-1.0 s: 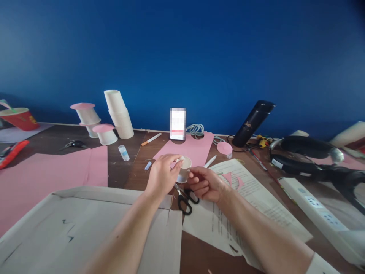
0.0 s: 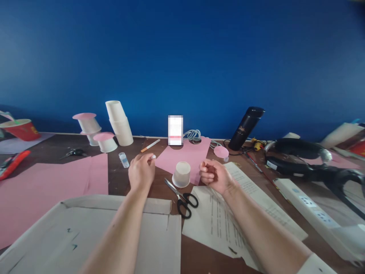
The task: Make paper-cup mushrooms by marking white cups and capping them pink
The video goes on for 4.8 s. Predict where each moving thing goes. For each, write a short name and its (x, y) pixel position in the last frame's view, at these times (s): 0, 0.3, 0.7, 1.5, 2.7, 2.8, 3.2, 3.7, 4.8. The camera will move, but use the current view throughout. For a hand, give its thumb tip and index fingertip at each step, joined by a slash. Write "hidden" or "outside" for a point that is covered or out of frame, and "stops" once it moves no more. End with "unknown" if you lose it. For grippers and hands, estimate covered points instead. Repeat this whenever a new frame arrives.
pink paper circle: (221, 151) (221, 151) (221, 151) (219, 142) (174, 167) (173, 160) (176, 158) (182, 162) (184, 170)
small white glue applicator cap: (153, 157) (148, 163) hidden hidden (147, 165) stops
left hand: (153, 158)/(154, 156) (148, 163)/(147, 163) (150, 161)/(146, 154) (152, 158)/(150, 151) (172, 159)/(169, 166) (170, 157)/(168, 162) (171, 158)/(169, 160) (176, 161)/(172, 165) (179, 164)/(175, 169)
right hand: (205, 162)/(204, 166) (216, 151)/(215, 151) (233, 145)/(234, 144) (226, 146)/(227, 141) (196, 161)/(195, 157) (198, 159)/(196, 156) (196, 160)/(195, 162) (194, 160)/(193, 168) (192, 164)/(196, 173)

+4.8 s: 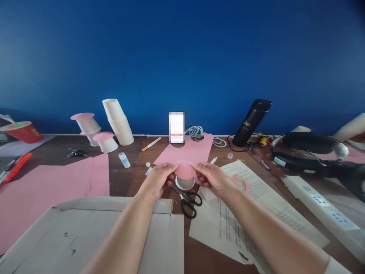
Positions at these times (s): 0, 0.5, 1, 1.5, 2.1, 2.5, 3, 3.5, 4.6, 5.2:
left hand: (180, 164)/(176, 169) (181, 165)/(178, 170) (182, 165)/(178, 171) (181, 166)/(177, 171) (182, 166)/(178, 171) (183, 167)/(179, 171) (182, 167)/(179, 170) (183, 168)/(179, 171) (182, 168)/(181, 169) (172, 166)/(180, 157)
right hand: (194, 163)/(199, 172) (195, 164)/(198, 172) (194, 164)/(198, 172) (194, 165)/(198, 172) (193, 166)/(197, 172) (192, 167)/(196, 171) (193, 167)/(196, 170) (193, 167)/(196, 170) (193, 167)/(194, 170) (194, 171)/(190, 158)

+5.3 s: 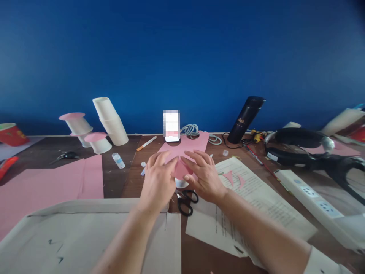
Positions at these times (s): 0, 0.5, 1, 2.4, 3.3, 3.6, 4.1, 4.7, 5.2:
left hand: (169, 169)/(179, 158) (178, 168)/(181, 165) (178, 168)/(181, 164) (177, 169)/(180, 163) (179, 170)/(179, 161) (179, 170)/(179, 162) (180, 170)/(178, 162) (179, 170)/(179, 167) (179, 170)/(178, 164)
right hand: (184, 176)/(182, 158) (181, 178)/(180, 160) (181, 176)/(182, 160) (183, 175)/(183, 161) (185, 170)/(184, 161) (184, 171)/(184, 162) (186, 171)/(186, 163) stops

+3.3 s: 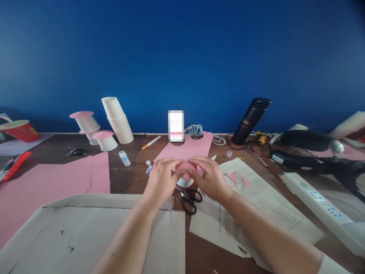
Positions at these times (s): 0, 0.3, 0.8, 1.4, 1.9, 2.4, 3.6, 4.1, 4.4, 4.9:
left hand: (184, 169)/(183, 160) (183, 169)/(183, 161) (184, 169)/(182, 161) (183, 169)/(183, 166) (184, 169)/(183, 163) (181, 167)/(183, 162) (179, 160)/(170, 150) (189, 182)/(180, 164) (186, 182)/(180, 165) (183, 182)/(183, 170)
right hand: (189, 169)/(188, 160) (189, 170)/(189, 161) (190, 170)/(190, 163) (191, 171)/(191, 164) (191, 171)/(191, 165) (195, 167)/(191, 165) (204, 160)/(203, 147) (208, 158)/(206, 147) (186, 180)/(182, 158) (179, 189)/(176, 167)

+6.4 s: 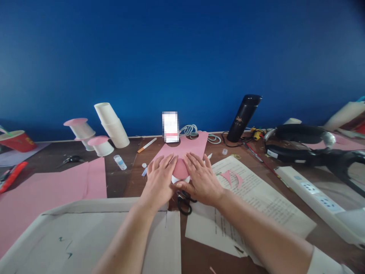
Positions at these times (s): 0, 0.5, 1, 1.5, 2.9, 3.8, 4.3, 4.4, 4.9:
left hand: (175, 180)/(178, 157) (172, 179)/(178, 158) (174, 178)/(178, 158) (178, 178)/(178, 157) (179, 179)/(179, 158) (175, 162)/(173, 155) (177, 165)/(173, 156) stops

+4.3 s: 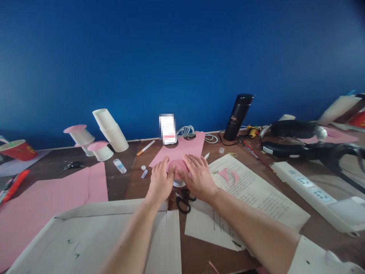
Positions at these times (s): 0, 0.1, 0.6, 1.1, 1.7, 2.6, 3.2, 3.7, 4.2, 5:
left hand: (174, 166)/(170, 157) (174, 165)/(170, 157) (175, 166)/(176, 158) (175, 166)/(179, 159) (175, 166)/(178, 160) (175, 167)/(177, 160) (176, 167)/(179, 159) (167, 159)/(164, 150) (181, 184)/(173, 166) (184, 180)/(180, 164)
right hand: (180, 170)/(182, 155) (182, 168)/(184, 154) (183, 167)/(184, 154) (183, 167)/(180, 159) (183, 167)/(178, 159) (182, 167)/(178, 159) (183, 167)/(178, 159) (193, 161)/(191, 147) (197, 157)/(195, 149) (184, 173)/(181, 152)

